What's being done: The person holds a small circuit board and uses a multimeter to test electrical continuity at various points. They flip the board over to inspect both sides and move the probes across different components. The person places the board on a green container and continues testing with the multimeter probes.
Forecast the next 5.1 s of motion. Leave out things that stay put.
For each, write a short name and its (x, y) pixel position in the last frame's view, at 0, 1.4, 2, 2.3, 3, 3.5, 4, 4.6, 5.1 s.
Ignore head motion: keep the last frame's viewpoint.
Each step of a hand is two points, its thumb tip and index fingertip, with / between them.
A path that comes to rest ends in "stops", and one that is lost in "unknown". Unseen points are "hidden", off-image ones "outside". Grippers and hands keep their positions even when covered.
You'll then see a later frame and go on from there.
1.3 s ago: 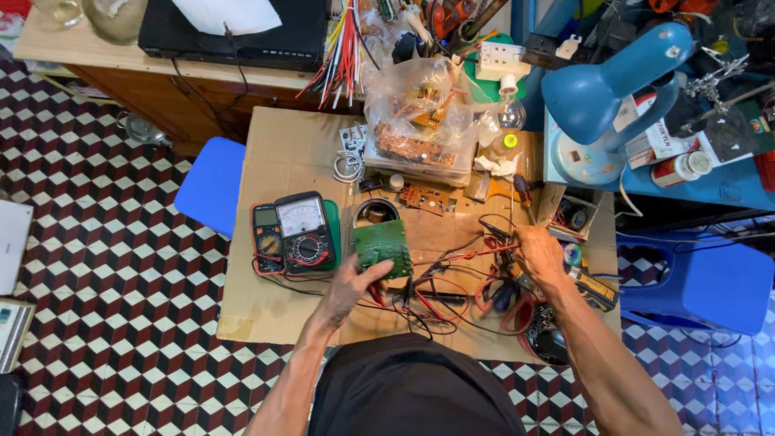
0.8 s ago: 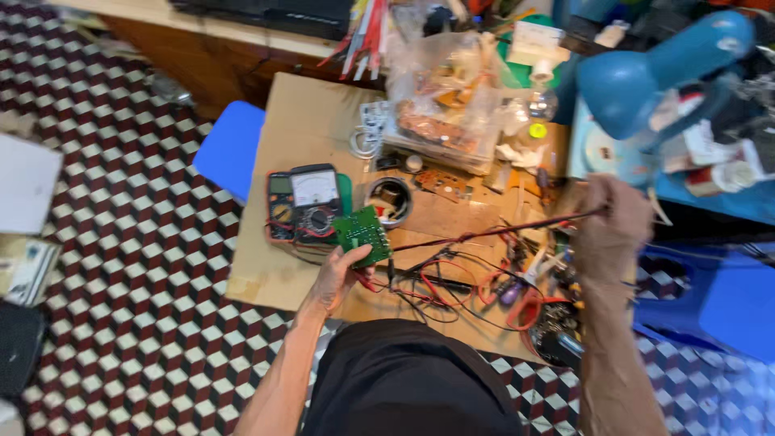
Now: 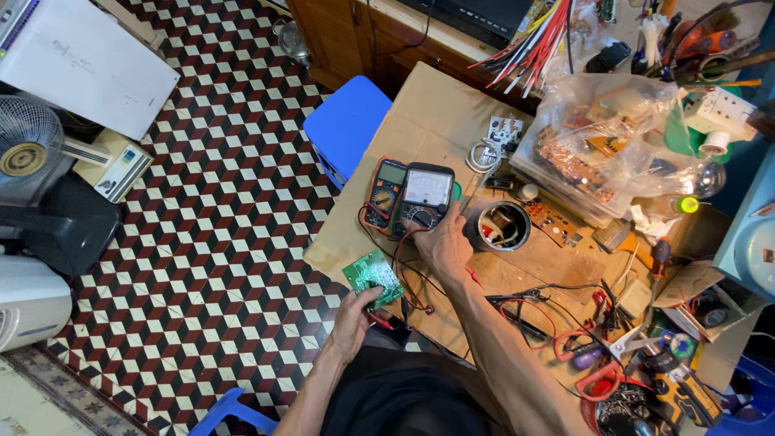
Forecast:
green circuit board: (373, 280) (418, 261) (411, 264) (402, 247) (423, 247) (379, 219) (440, 213) (487, 200) (552, 230)
black analog multimeter: (424, 201) (561, 336) (582, 290) (584, 306) stops
green plastic container lid: (455, 194) (455, 194) (455, 194) (455, 194) (455, 194) (433, 213) (515, 223) (536, 227) (598, 263)
tangled red and black test leads: (409, 276) (409, 276) (409, 276) (486, 309) stops
left hand: (376, 290)/(387, 289) (407, 267)/(417, 273) (383, 248)/(396, 274) (374, 227)/(379, 245) (409, 224)/(419, 246) (353, 202)/(369, 211) (419, 187)/(440, 199) (483, 179)/(495, 197) (548, 207)/(549, 225)
right hand: (405, 225)/(459, 202) (567, 352)/(565, 344) (548, 313)/(558, 285) (483, 298)/(495, 295) (425, 249)/(428, 254) (429, 251)/(432, 260) (513, 265)/(512, 272) (528, 235)/(529, 231) (590, 265)/(578, 260)

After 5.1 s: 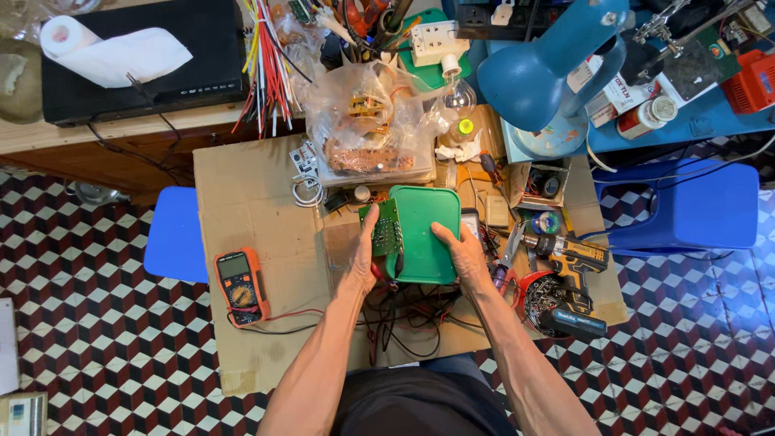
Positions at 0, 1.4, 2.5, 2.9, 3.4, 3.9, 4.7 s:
green circuit board: (384, 229) (441, 258) (441, 258) (446, 265) (422, 316) stops
tangled red and black test leads: (406, 320) (420, 311) (412, 347) (438, 345) (413, 351) (399, 338) (418, 346)
left hand: (374, 208)/(394, 214) (410, 326)/(413, 333) (468, 347)/(466, 332) (448, 256)/(418, 207) (364, 251)/(348, 233) (392, 326)/(392, 320) (409, 317)/(422, 313)
right hand: (437, 227)/(435, 223) (491, 286)/(493, 284) (532, 328)/(527, 330) (584, 310)/(579, 309) (527, 317)/(535, 301) (451, 331)/(446, 315) (411, 378)/(410, 375)

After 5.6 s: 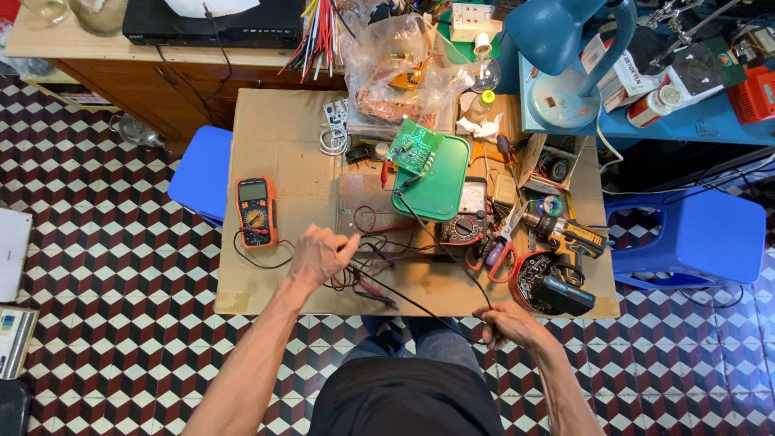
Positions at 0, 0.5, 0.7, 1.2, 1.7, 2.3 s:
tangled red and black test leads: (373, 260) (367, 238) (380, 236) (387, 237) (390, 236) (384, 243)
left hand: (358, 239)/(339, 252) (428, 207)/(421, 209) (441, 221)/(439, 215) (390, 203)/(378, 222) (381, 217)/(366, 232) (381, 243)/(364, 273)
right hand: (487, 315)/(473, 313) (507, 272)/(530, 255) (445, 268)/(439, 260) (464, 278)/(461, 295) (469, 270)/(467, 285) (436, 255)/(433, 277)

